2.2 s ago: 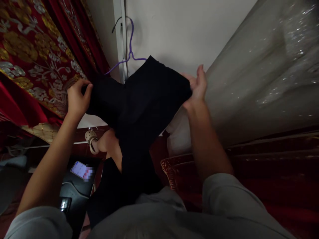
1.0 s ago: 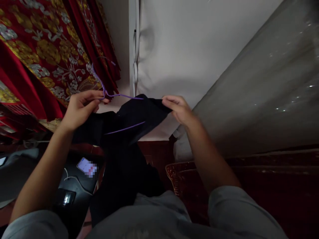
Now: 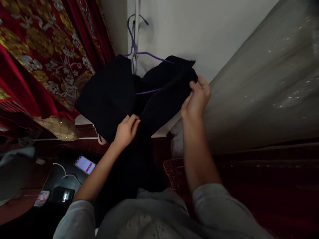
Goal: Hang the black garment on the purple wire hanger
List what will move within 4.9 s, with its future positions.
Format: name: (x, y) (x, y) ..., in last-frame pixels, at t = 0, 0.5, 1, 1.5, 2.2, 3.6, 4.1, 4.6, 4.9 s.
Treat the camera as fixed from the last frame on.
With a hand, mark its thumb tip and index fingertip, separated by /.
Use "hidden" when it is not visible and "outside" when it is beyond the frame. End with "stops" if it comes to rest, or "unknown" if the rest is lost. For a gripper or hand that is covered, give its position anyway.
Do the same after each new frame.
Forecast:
black garment: (136, 123) (138, 115) (141, 115) (143, 122) (142, 123) (123, 131) (127, 144) (139, 140) (134, 132)
purple wire hanger: (136, 56) (134, 66) stops
left hand: (139, 121)/(141, 121) (145, 130)/(142, 126) (141, 112)/(130, 110) (133, 71)/(122, 72) (141, 76)/(125, 71) (94, 75)/(97, 81) (113, 109)/(111, 111) (130, 121)/(129, 128) (128, 128)/(121, 132)
right hand: (163, 95)/(162, 91) (143, 133)/(144, 128) (145, 131)/(144, 132) (147, 143)/(149, 145) (137, 69)/(138, 79) (142, 113)/(141, 112) (116, 127)/(115, 111) (139, 95)/(139, 96) (146, 78)/(145, 88)

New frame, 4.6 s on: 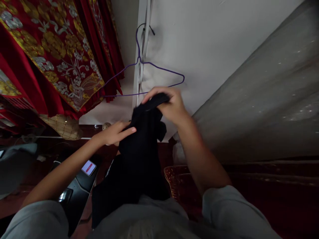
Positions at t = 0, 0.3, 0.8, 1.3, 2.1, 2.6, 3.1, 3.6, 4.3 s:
black garment: (142, 143) (137, 135) (138, 132) (133, 129) (149, 121) (151, 125) (147, 118) (149, 128) (133, 129)
purple wire hanger: (140, 70) (140, 70) (140, 70) (144, 66) (142, 64) (145, 61) (142, 62) (118, 70) (159, 69)
left hand: (134, 124)/(133, 130) (132, 131)/(125, 133) (114, 114)/(109, 116) (124, 87)/(124, 73) (115, 72)/(113, 77) (126, 73)/(126, 73) (112, 85)/(113, 84) (123, 83)/(120, 82) (96, 98)/(110, 100)
right hand: (146, 98)/(145, 99) (153, 81)/(151, 92) (156, 88)/(169, 98) (151, 94)/(156, 103) (189, 83)/(191, 89) unknown

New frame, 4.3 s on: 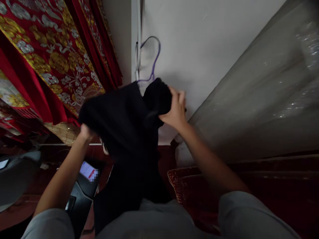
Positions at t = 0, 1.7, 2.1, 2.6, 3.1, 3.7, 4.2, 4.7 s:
black garment: (132, 133) (132, 126) (135, 129) (147, 126) (139, 126) (144, 129) (156, 130) (139, 129)
purple wire hanger: (151, 78) (146, 70) stops
right hand: (157, 111)/(167, 86) (142, 141)/(146, 148) (149, 143)/(154, 156) (157, 140)/(153, 148) (154, 123)/(147, 127) (154, 84)/(148, 93) (156, 82)/(154, 94) (149, 115)/(147, 121)

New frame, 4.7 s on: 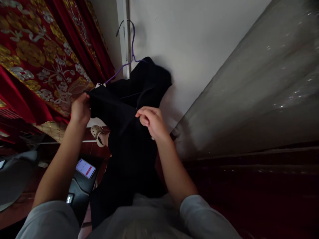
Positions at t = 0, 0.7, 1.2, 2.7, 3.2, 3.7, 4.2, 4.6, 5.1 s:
black garment: (131, 126) (131, 146) (137, 147) (135, 120) (139, 120) (134, 117) (142, 116) (119, 144) (103, 144)
purple wire hanger: (132, 61) (132, 61) (132, 61) (132, 62) (131, 59) (129, 59) (112, 53) (85, 71) (82, 96)
left hand: (87, 94)/(88, 97) (128, 110)/(129, 111) unknown
right hand: (140, 111)/(138, 117) (138, 129)/(141, 120) (149, 117)/(149, 117) unknown

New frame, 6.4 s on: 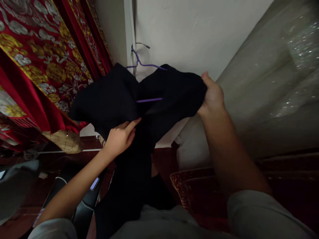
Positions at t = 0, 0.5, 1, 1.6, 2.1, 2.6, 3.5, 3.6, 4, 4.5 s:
black garment: (137, 126) (140, 135) (136, 134) (135, 134) (138, 136) (143, 133) (133, 133) (137, 138) stops
purple wire hanger: (139, 66) (137, 75) (135, 80) stops
left hand: (134, 131)/(141, 119) (149, 134)/(147, 137) (140, 147)/(135, 154) (137, 146)/(138, 141) (148, 152)/(142, 138) (150, 149)/(143, 144) (142, 134)/(146, 131) (140, 110)/(137, 102) (143, 89)/(141, 90) (101, 130)/(107, 133)
right hand: (198, 71)/(188, 81) (204, 85)/(204, 92) (141, 150)/(145, 146) (144, 149)/(144, 151) (147, 149)/(146, 150) (153, 135)/(151, 140) (146, 78)/(145, 89) (146, 82)/(146, 91) (142, 93)/(146, 103) (145, 132)/(144, 137)

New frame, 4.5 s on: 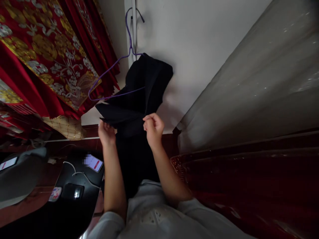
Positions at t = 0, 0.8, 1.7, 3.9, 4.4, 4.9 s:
black garment: (136, 123) (141, 141) (135, 125) (143, 98) (145, 132) (133, 114)
purple wire hanger: (130, 60) (130, 60) (130, 60) (108, 47) (113, 74) (158, 43)
left hand: (101, 116)/(106, 119) (141, 111)/(146, 119) (110, 115)/(107, 115) (110, 58)/(106, 63) (121, 71)/(125, 69) (94, 94)/(112, 92)
right hand: (146, 115)/(144, 120) (150, 112)/(156, 116) unknown

